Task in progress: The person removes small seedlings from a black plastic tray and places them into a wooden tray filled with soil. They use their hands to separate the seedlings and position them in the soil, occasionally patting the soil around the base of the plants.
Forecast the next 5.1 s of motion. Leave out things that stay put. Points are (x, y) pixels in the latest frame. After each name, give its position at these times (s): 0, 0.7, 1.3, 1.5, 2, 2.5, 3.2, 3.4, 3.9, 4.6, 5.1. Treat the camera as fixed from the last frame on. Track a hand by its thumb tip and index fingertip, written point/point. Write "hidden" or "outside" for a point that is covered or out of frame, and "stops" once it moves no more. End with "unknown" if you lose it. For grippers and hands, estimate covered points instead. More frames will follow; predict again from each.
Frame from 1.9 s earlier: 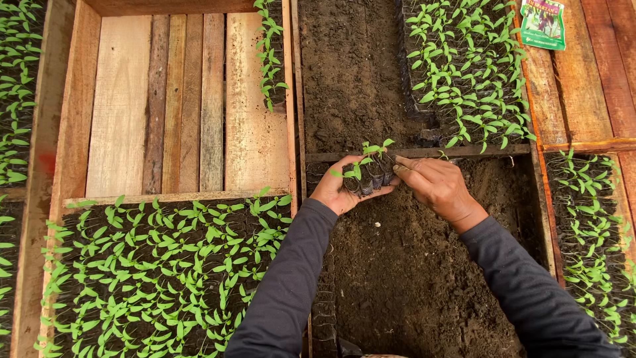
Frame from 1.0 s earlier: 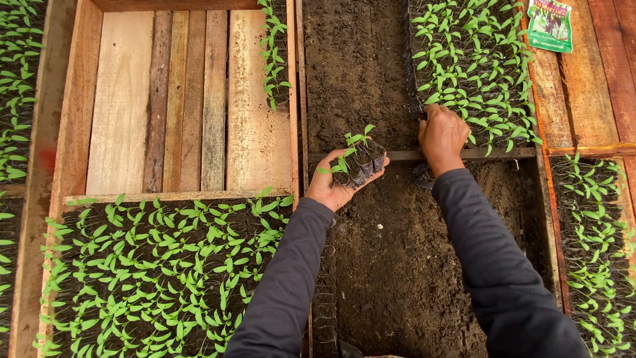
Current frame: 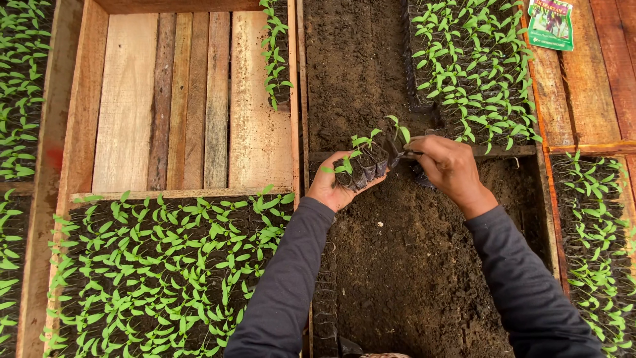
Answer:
bunch of seedlings in black plastic sleeves: (361, 164) (368, 164) (366, 164) (363, 163) (311, 147) (263, 137) (261, 133) (263, 130) (272, 129) stops
left hand: (354, 152)/(369, 151) (358, 152)/(369, 149) (355, 155)/(356, 147) (350, 155)/(351, 143) (297, 143)/(299, 133) (235, 126)/(241, 119) (239, 104)/(255, 108) (243, 103)/(255, 108) (272, 151)/(267, 118) (286, 144)/(270, 116) (286, 144)/(268, 116)
right hand: (413, 152)/(411, 154) (400, 177)/(403, 142) (355, 201)/(382, 137) (349, 192)/(373, 135) (309, 176)/(321, 122) (268, 163)/(269, 111) (276, 154)/(273, 105) (275, 153)/(276, 102) (279, 149)/(282, 99) (292, 153)/(303, 105) (323, 163)/(338, 124)

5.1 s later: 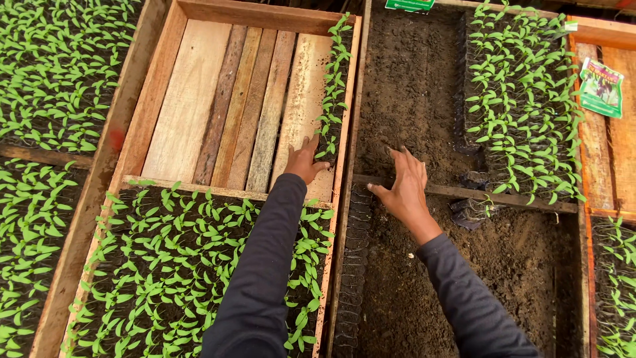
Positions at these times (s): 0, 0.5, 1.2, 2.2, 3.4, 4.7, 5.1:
seedling in black plastic sleeve: hidden hidden hidden hidden (464, 146) (412, 185) (392, 199)
left hand: (330, 162)/(317, 133) (326, 167)/(313, 134) (370, 250)/(356, 213) (366, 351)/(368, 315) (401, 225)/(398, 205) (397, 176)/(407, 176) (385, 179)/(397, 189)
right hand: (369, 187)/(390, 153) (391, 201)/(406, 177) (410, 209)/(406, 179) (406, 207)/(403, 175) (464, 155)/(468, 148) (427, 192)/(423, 191) (409, 208)/(407, 210)

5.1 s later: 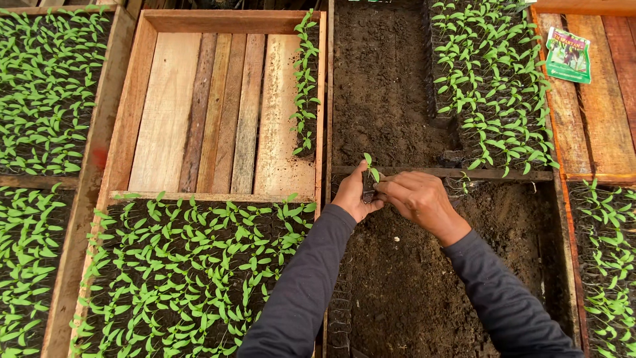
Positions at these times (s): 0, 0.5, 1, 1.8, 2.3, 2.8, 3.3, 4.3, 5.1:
seedling in black plastic sleeve: (370, 185) (359, 179) (356, 180) (358, 175) (364, 182) (364, 183) (358, 181) (350, 181) (354, 198)
seedling in black plastic sleeve: hidden (432, 125) (440, 118) (412, 149) (380, 181) (377, 184) (368, 183) (360, 182) hidden
seedling in black plastic sleeve: hidden hidden hidden hidden hidden hidden (437, 114) (409, 147) (378, 190)
left hand: (364, 167)/(378, 176) (359, 166)/(369, 174) (357, 166)/(363, 173) (359, 161)/(367, 168) (371, 168)/(383, 168) (369, 168)/(387, 167) (359, 168)/(377, 169) (350, 165)/(367, 166) (360, 177)/(375, 174)
right hand: (381, 191)/(380, 193) (431, 133)/(430, 125) (437, 128)/(442, 121) (418, 158)/(413, 155) (396, 179)/(392, 182) (393, 178)/(387, 180) (437, 123)/(437, 112) (422, 157)/(419, 153) (393, 192)/(386, 196)

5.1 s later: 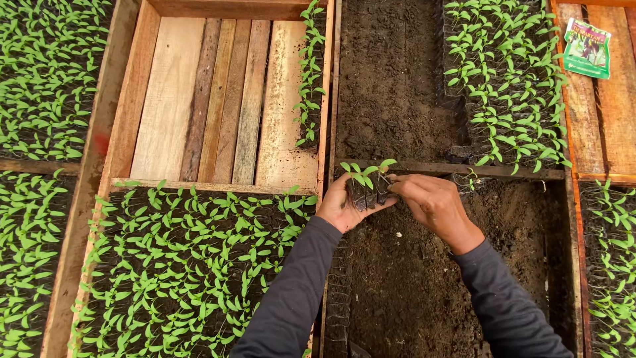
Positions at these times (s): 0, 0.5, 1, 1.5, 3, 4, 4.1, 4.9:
seedling in black plastic sleeve: (358, 193) (358, 189) (354, 182) (354, 183) (356, 189) (350, 186) (350, 185) (345, 180)
seedling in black plastic sleeve: (383, 185) (376, 181) (370, 175) (371, 174) hidden hidden hidden hidden
seedling in black plastic sleeve: hidden hidden (447, 98) (448, 93) (386, 178) (374, 177) (374, 176) (369, 171)
left hand: (365, 172)/(380, 169) (359, 172)/(381, 166) (355, 166)/(378, 161) (355, 166)/(378, 160) (359, 162)/(376, 161) (351, 165)/(375, 161) (351, 165)/(374, 160) (346, 162)/(368, 157)
right hand: (398, 188)/(391, 192) (407, 174)/(402, 169) (447, 105)/(448, 93) (444, 105)/(452, 98) (399, 173)/(398, 180) (447, 98)/(450, 87) (444, 99)/(448, 90) (444, 101)/(452, 96)

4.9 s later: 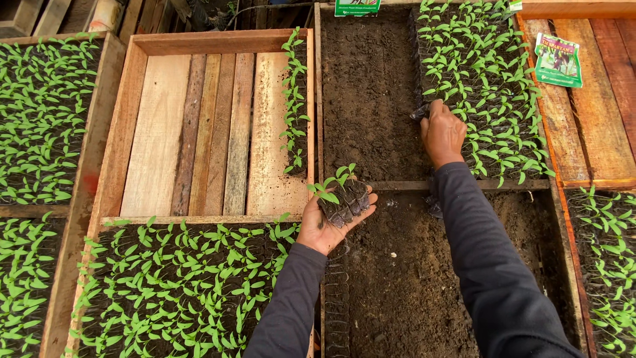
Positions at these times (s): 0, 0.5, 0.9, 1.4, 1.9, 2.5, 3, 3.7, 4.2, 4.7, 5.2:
seedling in black plastic sleeve: (335, 206) (333, 210) (339, 218) (336, 219) (348, 228) (354, 238) (303, 211) (277, 197) (282, 194) stops
seedling in black plastic sleeve: (421, 109) (392, 171) (382, 197) (369, 204) hidden hidden hidden hidden hidden hidden hidden
left hand: (334, 188)/(356, 181) (333, 189)/(354, 182) (340, 193)/(362, 190) (334, 197)/(353, 193) (333, 209)/(345, 206) (336, 227)/(338, 210) (290, 199)/(296, 183) (268, 202)/(270, 177) (280, 203)/(278, 182) (281, 203)/(280, 182) (286, 203)/(283, 184)
right hand: (426, 120)/(434, 115) (405, 173)/(406, 172) (395, 193)/(391, 195) (385, 201)/(383, 196) (348, 254)/(375, 196) (349, 270)/(373, 207) (300, 230)/(312, 176) (279, 214)/(291, 171) (278, 212)/(290, 172) (286, 209)/(292, 172) (291, 208)/(296, 175)

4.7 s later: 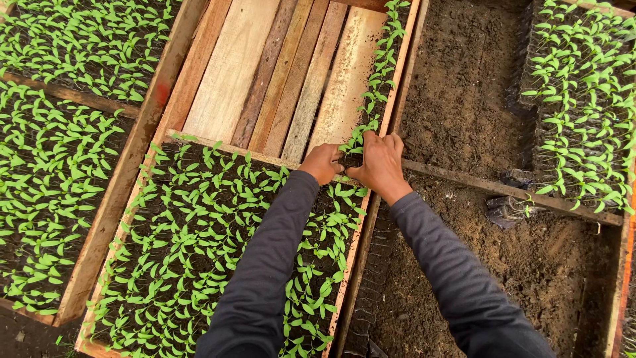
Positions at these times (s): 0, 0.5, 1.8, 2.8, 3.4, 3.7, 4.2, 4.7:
seedling in black plastic sleeve: (352, 157) (354, 159) (360, 165) stops
left hand: (342, 166)/(344, 145) (346, 167)/(347, 148) (348, 143)/(351, 129) (363, 94)/(363, 99) (362, 74)/(367, 81) (363, 73)/(368, 80) (373, 52)/(377, 60) (360, 50)/(362, 59)
right hand: (347, 173)/(365, 138) (353, 173)/(369, 141) (374, 170)/(380, 146) (426, 162)/(432, 146) (422, 164)/(426, 147) stops

